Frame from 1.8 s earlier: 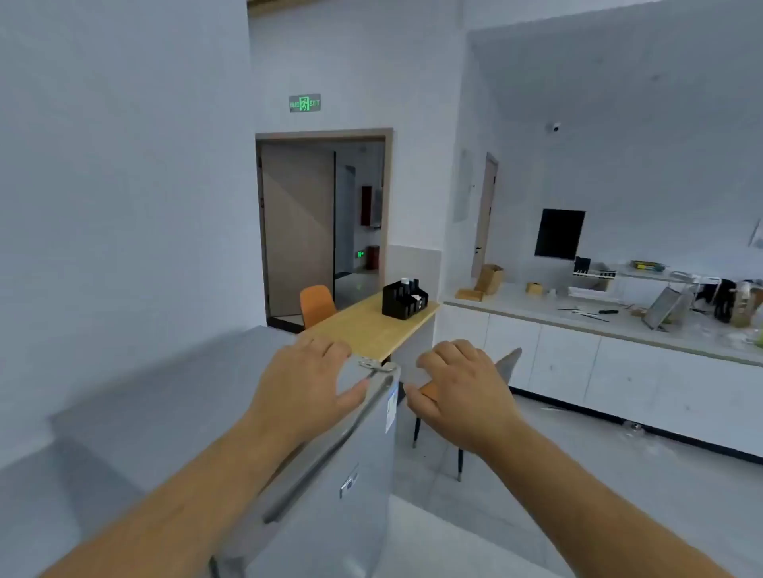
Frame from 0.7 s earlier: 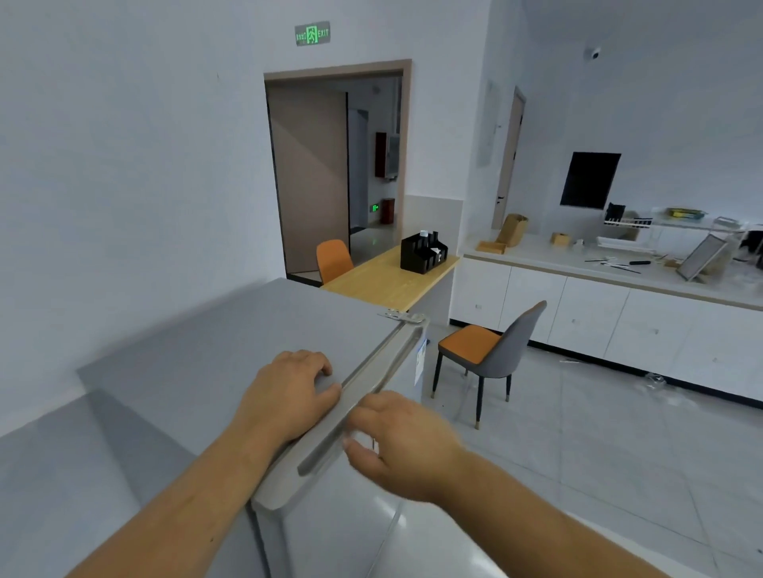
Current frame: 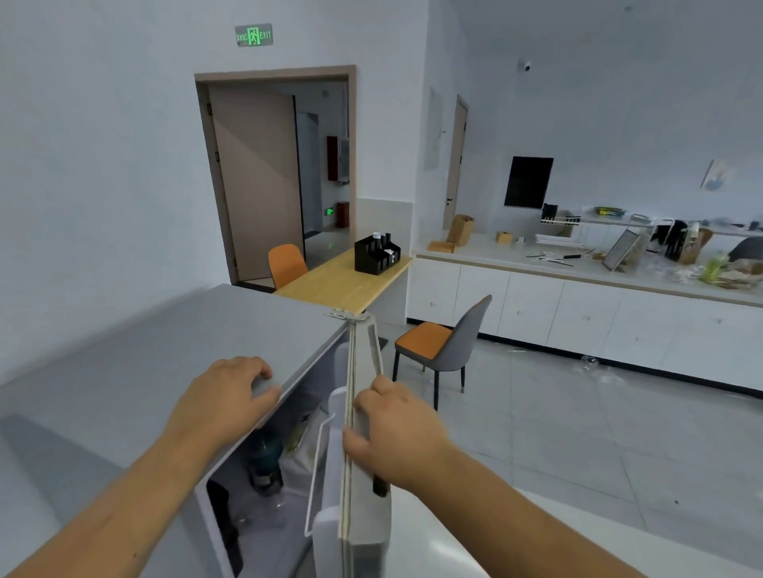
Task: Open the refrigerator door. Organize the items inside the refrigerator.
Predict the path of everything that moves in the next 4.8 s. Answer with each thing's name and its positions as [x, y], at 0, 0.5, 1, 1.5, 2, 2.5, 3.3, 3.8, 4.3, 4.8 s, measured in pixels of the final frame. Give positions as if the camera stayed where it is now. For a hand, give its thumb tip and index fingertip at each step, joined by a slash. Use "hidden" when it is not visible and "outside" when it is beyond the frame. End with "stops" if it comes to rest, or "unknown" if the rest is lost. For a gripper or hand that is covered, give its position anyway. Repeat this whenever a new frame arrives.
grey mini fridge door: [361, 477] [425, 454] [447, 445] [454, 405] stops
white and yellow carton: [305, 450] [305, 450] [305, 450] [305, 450] [308, 434] [305, 435] [299, 426] [304, 431] stops
clear plastic cup: hidden [276, 507] [276, 507] [276, 507] [276, 507] [276, 507] [270, 485] [295, 474] stops
clear plastic cup: hidden hidden hidden hidden hidden [253, 502] [253, 502] [253, 502] [253, 502] [269, 508]
left hand: [277, 384]/[269, 376] [282, 390]/[279, 378] [301, 420]/[291, 381] [338, 491]/[322, 465] [305, 456]/[292, 457] [334, 460]/[325, 449] [250, 453]/[241, 454] [288, 475]/[281, 471] [303, 494]/[289, 503] [293, 513]/[255, 518]
right hand: [344, 426]/[357, 408] [479, 415]/[460, 400] [496, 406]/[488, 364] [358, 464]/[351, 444] [299, 431]/[312, 439] [313, 426]/[308, 423] [278, 425]/[282, 408] [313, 459]/[304, 451] [329, 490]/[332, 480] [319, 495]/[319, 489]

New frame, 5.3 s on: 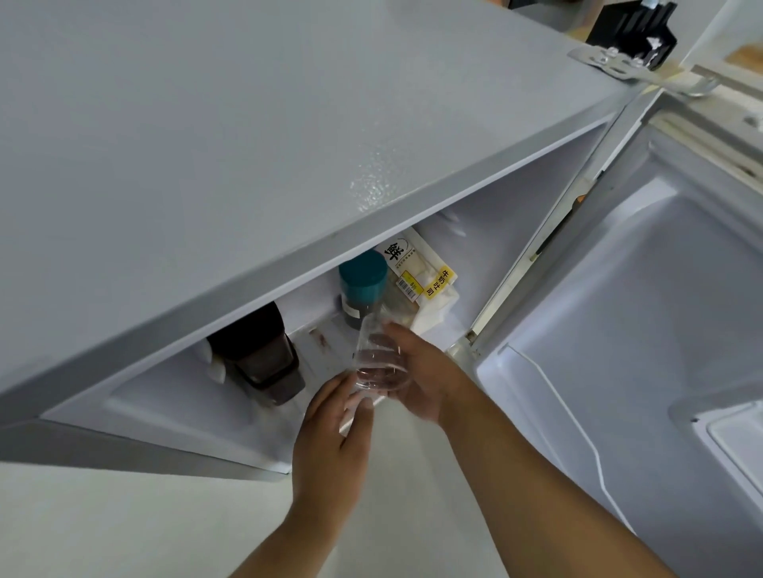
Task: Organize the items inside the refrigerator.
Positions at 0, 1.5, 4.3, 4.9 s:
clear plastic cup: [383, 355] hidden [383, 342] [396, 340]
clear plastic cup: [354, 403] hidden hidden [375, 368]
dark brown lidded container: [253, 346] [250, 336] [335, 325] [335, 325]
dark brown lidded container: [279, 384] [250, 378] [288, 348] [288, 348]
left hand: [366, 398]/[360, 373] [272, 339]/[302, 332] [326, 392]/[315, 390] [397, 385]/[383, 363]
right hand: [382, 320]/[367, 336] [265, 302]/[288, 338] [386, 350]/[383, 336] [397, 348]/[402, 303]

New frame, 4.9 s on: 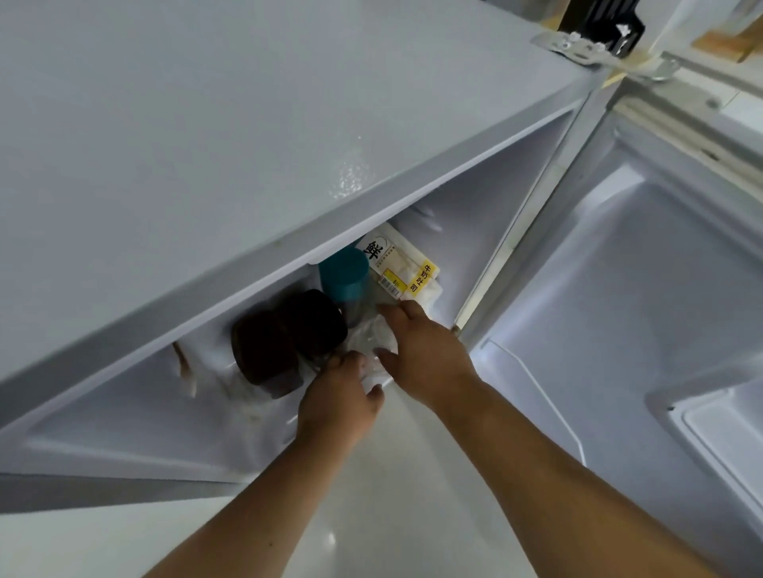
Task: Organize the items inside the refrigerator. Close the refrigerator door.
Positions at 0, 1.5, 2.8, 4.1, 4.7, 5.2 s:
grey mini fridge door: [644, 322] [644, 322] [644, 322] [644, 322] [644, 322] [611, 379]
clear plastic cup: [377, 340] [501, 559] outside hidden hidden hidden
clear plastic cup: [358, 369] [422, 509] outside hidden hidden hidden
left hand: [381, 385]/[366, 363] [424, 552]/[430, 450] outside/[108, 522] outside/[454, 490] [550, 112]/outside [350, 163]/[339, 137]
right hand: [378, 348]/[381, 302] [493, 575]/[501, 490] outside/[173, 544] outside/[595, 531] unknown

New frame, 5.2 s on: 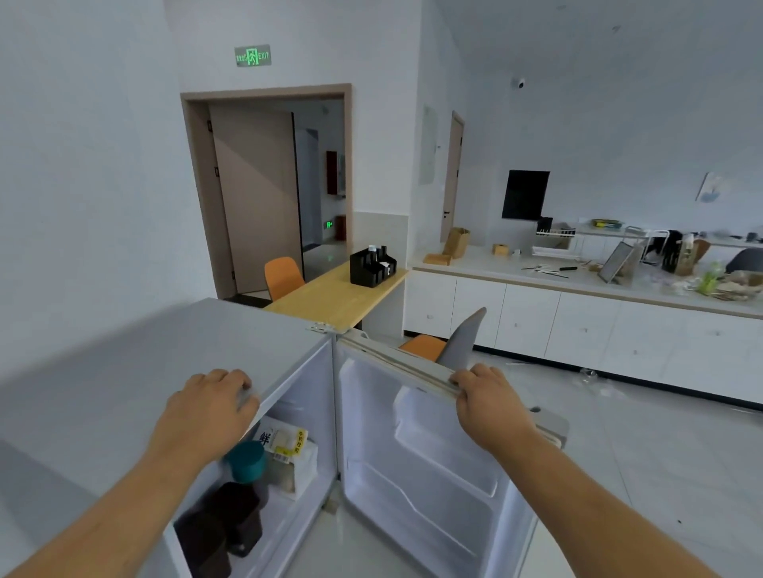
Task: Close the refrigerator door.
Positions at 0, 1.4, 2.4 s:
grey mini fridge door: [435, 459] [272, 504] [260, 474]
left hand: [251, 392]/[245, 386] [250, 397]/[252, 387] [300, 357]/[287, 326]
right hand: [467, 389]/[453, 378] [259, 431]/[253, 431] [303, 367]/[318, 330]

